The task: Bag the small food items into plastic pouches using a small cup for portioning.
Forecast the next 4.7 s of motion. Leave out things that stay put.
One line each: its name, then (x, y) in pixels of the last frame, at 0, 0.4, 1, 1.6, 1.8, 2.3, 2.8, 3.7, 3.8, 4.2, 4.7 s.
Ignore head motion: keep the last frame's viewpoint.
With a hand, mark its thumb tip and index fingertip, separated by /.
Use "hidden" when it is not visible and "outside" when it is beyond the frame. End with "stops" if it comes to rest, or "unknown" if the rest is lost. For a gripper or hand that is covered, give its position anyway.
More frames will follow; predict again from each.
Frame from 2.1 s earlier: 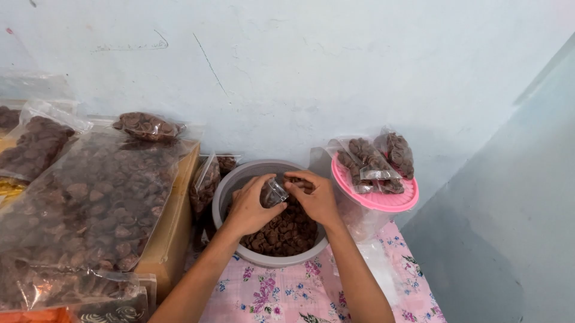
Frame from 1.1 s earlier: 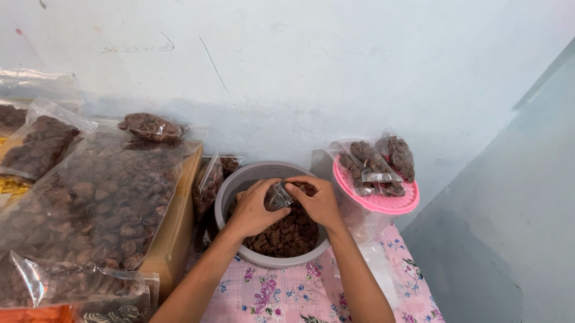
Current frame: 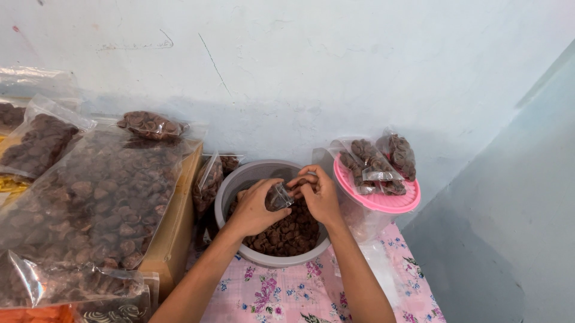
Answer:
small clear plastic pouch: (278, 197) (278, 198) (277, 195) (270, 187) (270, 187) (272, 189) (274, 191) (274, 190) (275, 193) stops
left hand: (290, 210)/(281, 179) (290, 211)/(283, 181) (290, 207)/(280, 177) (285, 196)/(270, 169) (285, 198)/(270, 170) (285, 199)/(274, 171) (287, 201)/(276, 172) (286, 200)/(276, 171) (287, 204)/(280, 175) (288, 207)/(281, 178) (289, 208)/(281, 180)
right hand: (303, 185)/(297, 175) (302, 185)/(296, 176) (285, 183)/(284, 179) (279, 227)/(280, 215) (284, 243)/(286, 230) (281, 252)/(282, 230) (284, 245)/(284, 234) (292, 181)/(292, 173) (291, 181)/(294, 174) (288, 187)/(287, 180) (285, 185)/(284, 178)

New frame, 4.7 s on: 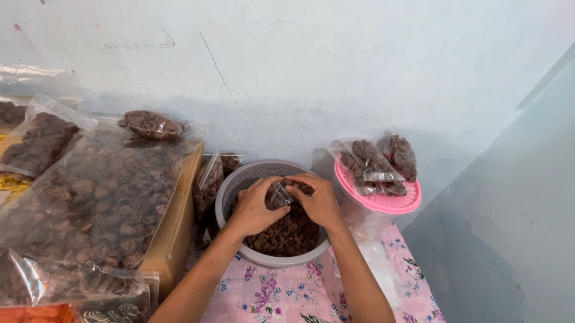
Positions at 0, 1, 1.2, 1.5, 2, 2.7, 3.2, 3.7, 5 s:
right hand: (286, 184)/(285, 177) (290, 181)/(288, 177) (290, 181)/(288, 179) (290, 182)/(286, 181) (289, 180)/(285, 180) (282, 216)/(282, 209) (281, 244)/(288, 231) (281, 248)/(282, 233) (282, 232)/(285, 226)

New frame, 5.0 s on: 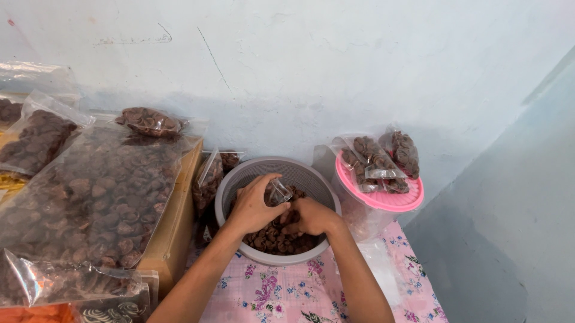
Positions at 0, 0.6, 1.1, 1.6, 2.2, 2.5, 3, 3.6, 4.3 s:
small clear plastic pouch: (277, 193) (277, 193) (278, 194) (277, 193) (276, 193) (276, 194) (277, 195) (275, 196) (258, 181)
left hand: (288, 204)/(281, 174) (288, 204)/(280, 175) (289, 205)/(281, 176) (288, 203)/(279, 174) (288, 205)/(280, 175) (288, 205)/(279, 176) (289, 207)/(281, 177) (288, 208)/(280, 176) (263, 190)/(260, 160)
right hand: (282, 230)/(285, 224) (283, 235)/(285, 225) (287, 232)/(287, 225) (282, 213)/(289, 194) (289, 181)/(290, 176) (287, 180)/(288, 176) (287, 179)/(286, 175) (282, 187)/(287, 180) (275, 232)/(273, 219)

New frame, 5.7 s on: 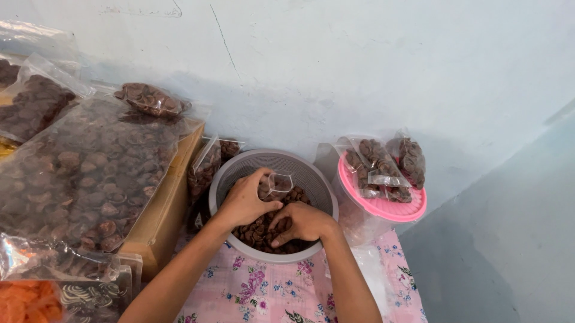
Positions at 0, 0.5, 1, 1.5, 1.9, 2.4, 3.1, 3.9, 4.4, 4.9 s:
small clear plastic pouch: (274, 188) (264, 173) (259, 171) (266, 178) (271, 184) (270, 186) stops
left hand: (279, 204)/(271, 174) (272, 188)/(268, 173) (269, 181)/(266, 151) (281, 191)/(266, 156) (290, 208)/(271, 164) (283, 208)/(268, 169) stops
right hand: (268, 246)/(269, 231) (268, 246)/(265, 228) (267, 242)/(267, 230) (273, 214)/(270, 207) (286, 178)/(284, 171) (286, 173)/(278, 168) (283, 173)/(286, 158) (284, 172)/(283, 165) (288, 169)/(280, 172) (286, 171)/(280, 179)

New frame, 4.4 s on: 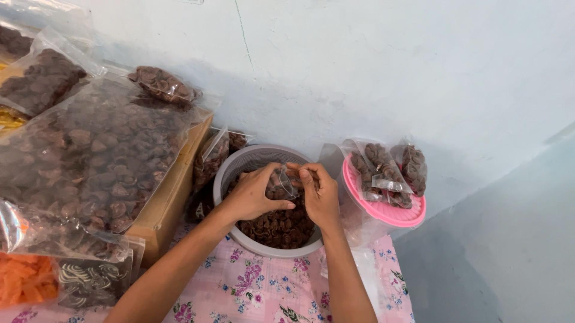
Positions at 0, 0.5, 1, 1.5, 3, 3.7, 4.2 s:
small clear plastic pouch: (281, 185) (283, 185) (277, 173) (259, 160) (269, 165) (275, 165) (274, 168)
left hand: (294, 206)/(282, 168) (294, 208)/(284, 167) (297, 193)/(280, 156) (283, 162)/(250, 142) (285, 166)/(264, 143) stops
right hand: (303, 166)/(293, 168) (301, 168)/(293, 175) (307, 161)/(302, 162) (271, 242)/(268, 220) (272, 219)/(274, 213) (289, 192)/(287, 186) (296, 184)/(293, 179)

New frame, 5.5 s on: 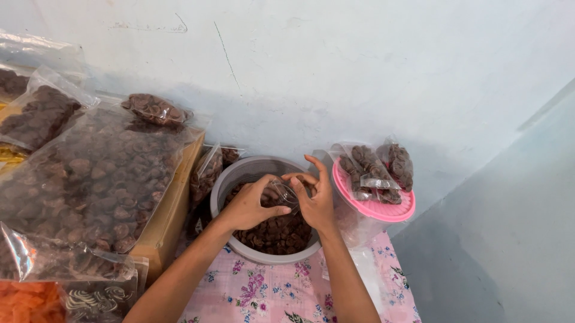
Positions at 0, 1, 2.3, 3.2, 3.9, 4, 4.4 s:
left hand: (290, 210)/(282, 186) (291, 206)/(284, 185) (296, 216)/(286, 168) (284, 209)/(285, 171) (286, 209)/(285, 175) (287, 209)/(286, 175) (293, 209)/(292, 172)
right hand: (293, 178)/(305, 155) (297, 176)/(291, 160) (304, 184)/(296, 180) (283, 237)/(288, 223) (279, 248)/(278, 230) (276, 250)/(276, 234) (290, 254)/(280, 239)

